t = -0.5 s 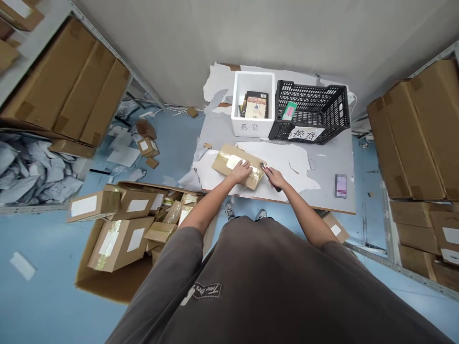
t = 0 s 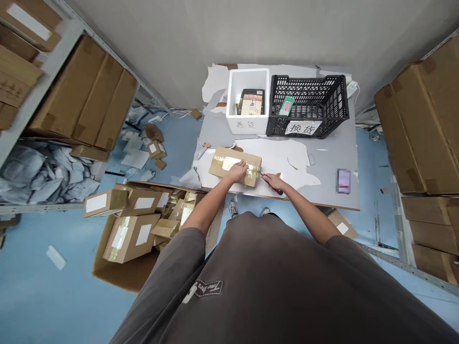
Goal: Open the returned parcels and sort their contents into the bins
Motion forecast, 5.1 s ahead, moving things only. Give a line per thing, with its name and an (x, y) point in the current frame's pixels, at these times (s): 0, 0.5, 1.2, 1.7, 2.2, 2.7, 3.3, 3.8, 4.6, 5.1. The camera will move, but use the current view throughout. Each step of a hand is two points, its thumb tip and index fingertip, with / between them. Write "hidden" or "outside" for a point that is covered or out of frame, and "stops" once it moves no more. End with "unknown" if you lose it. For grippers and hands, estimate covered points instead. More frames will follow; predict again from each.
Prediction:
red and black utility knife: (273, 184) (272, 183) (272, 179) (269, 185) (272, 193) (268, 182) (268, 175) (272, 180) (259, 147) (252, 159)
left hand: (242, 188)/(248, 169) (241, 187)/(247, 171) (240, 188)/(247, 172) (240, 188)/(245, 173) (247, 174)/(248, 164) (247, 167)/(249, 158) (247, 168)/(247, 161) (247, 171)/(247, 161) (223, 173)/(217, 161) (230, 181)/(226, 170)
right hand: (263, 176)/(265, 181) (263, 176)/(264, 181) (259, 175)/(263, 179) (258, 177)/(260, 182) (259, 183)/(265, 189) (261, 178)/(264, 180) (261, 174)/(264, 174) (265, 179)/(269, 182) (249, 149)/(258, 150) (244, 167)/(250, 159)

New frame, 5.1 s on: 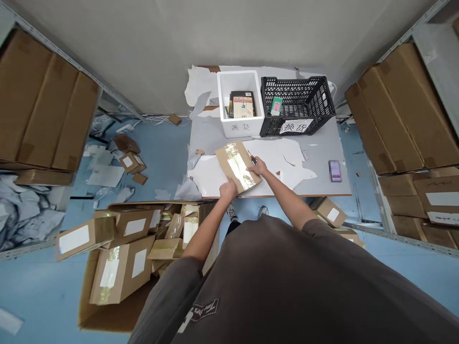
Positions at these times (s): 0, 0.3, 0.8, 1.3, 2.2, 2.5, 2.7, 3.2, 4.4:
taped brown cardboard parcel: (238, 167) (236, 167) (234, 171) (233, 171) (231, 170) (231, 170) (231, 171) (231, 174) (232, 175)
red and black utility knife: (254, 161) (250, 157) (266, 155) (272, 182) (280, 186) (273, 180) (269, 178) (264, 175) (287, 171)
left hand: (235, 186)/(229, 176) (235, 187)/(245, 180) (248, 190)/(249, 173) (247, 192)/(250, 173) (248, 178)/(249, 162) (248, 176)/(248, 159) (248, 173)/(247, 163) (249, 175)/(248, 167) (249, 179)/(244, 166)
right hand: (247, 170)/(252, 161) (244, 167)/(246, 160) (259, 155)/(263, 154) (264, 179)/(269, 182) (268, 182)/(274, 185) (267, 180)/(271, 184) (264, 179)/(265, 180) (263, 177)/(264, 175) (274, 170)/(275, 172)

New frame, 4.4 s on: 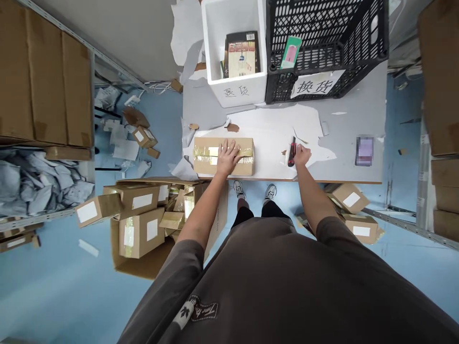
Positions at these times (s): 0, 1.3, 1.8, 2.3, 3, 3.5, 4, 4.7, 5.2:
taped brown cardboard parcel: (224, 157) (228, 152) (233, 155) (229, 154) (232, 154) (233, 154) (234, 151) (236, 150) (239, 152)
white and green picture book: hidden hidden (224, 160) (224, 160) (224, 160) (224, 160) (224, 160) (233, 158) hidden
translucent white foam sleeve: hidden (222, 161) (222, 161) (222, 161) (222, 161) (222, 161) (222, 161) (233, 158) hidden
left hand: (244, 162)/(240, 146) (222, 160)/(223, 161) (229, 189)/(226, 180) (233, 185)/(228, 181) (248, 178)/(234, 168) (249, 172)/(237, 170) (250, 174)/(234, 162) (250, 176)/(235, 162) (250, 177)/(237, 168)
right hand: (276, 151)/(278, 153) (233, 148)/(240, 122) (253, 147)/(266, 131) (221, 161)/(220, 159) (244, 153)/(245, 142) (231, 155)/(228, 148) (230, 142)/(223, 122) (233, 160)/(234, 139) unknown

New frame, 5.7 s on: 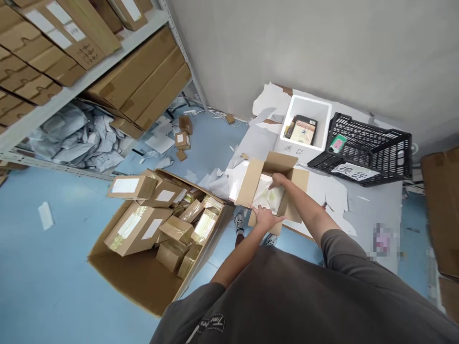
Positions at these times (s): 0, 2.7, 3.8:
taped brown cardboard parcel: (273, 191) (253, 179) (253, 179)
white and green picture book: hidden (310, 211) (344, 204)

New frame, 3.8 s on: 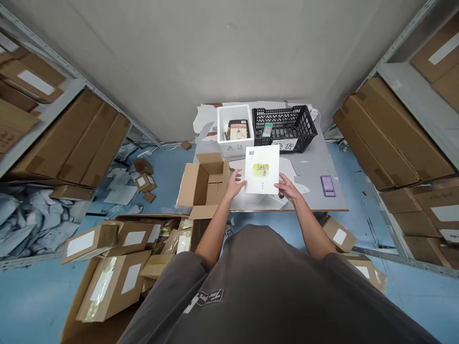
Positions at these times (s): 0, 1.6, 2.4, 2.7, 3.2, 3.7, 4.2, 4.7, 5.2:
white and green picture book: (262, 169) (249, 148) (263, 155) (255, 146) (252, 153) (239, 123) (232, 131) stops
left hand: (250, 182)/(245, 169) (261, 167)/(249, 149) (257, 163)/(244, 148) (273, 165)/(257, 147) (241, 150)/(237, 138) (217, 108)/(212, 104) (229, 119)/(225, 114) (251, 187)/(243, 179) (250, 200)/(253, 198)
right hand: (274, 185)/(273, 175) (255, 177)/(254, 163) (280, 165)/(280, 156) (268, 175)/(264, 163) (270, 153)/(269, 142) (248, 112)/(252, 106) (260, 123)/(260, 118) (261, 187)/(260, 180) (259, 195)/(261, 195)

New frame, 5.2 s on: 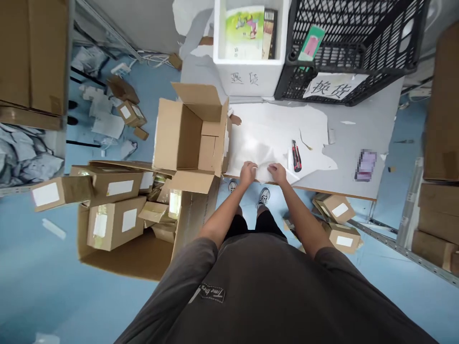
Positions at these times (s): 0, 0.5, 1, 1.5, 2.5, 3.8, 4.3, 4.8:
taped brown cardboard parcel: (195, 139) (195, 139) (208, 143) (238, 139) (371, 241) (281, 209) stops
translucent white foam sleeve: (261, 159) (230, 137) (193, 142) (224, 163) (224, 163) hidden hidden hidden
left hand: (254, 169)/(258, 167) (209, 170)/(216, 157) (192, 185)/(195, 174) (208, 186)/(212, 188) (357, 275)/(376, 278) (112, 263)/(90, 255) (79, 234)/(54, 228) (85, 204)/(55, 194)
right hand: (266, 166)/(268, 164) (222, 132)/(233, 128) (204, 169)/(204, 149) (240, 192)/(243, 175) (374, 299)/(401, 302) (137, 233)/(102, 211) (73, 216)/(37, 199) (87, 203)/(68, 184)

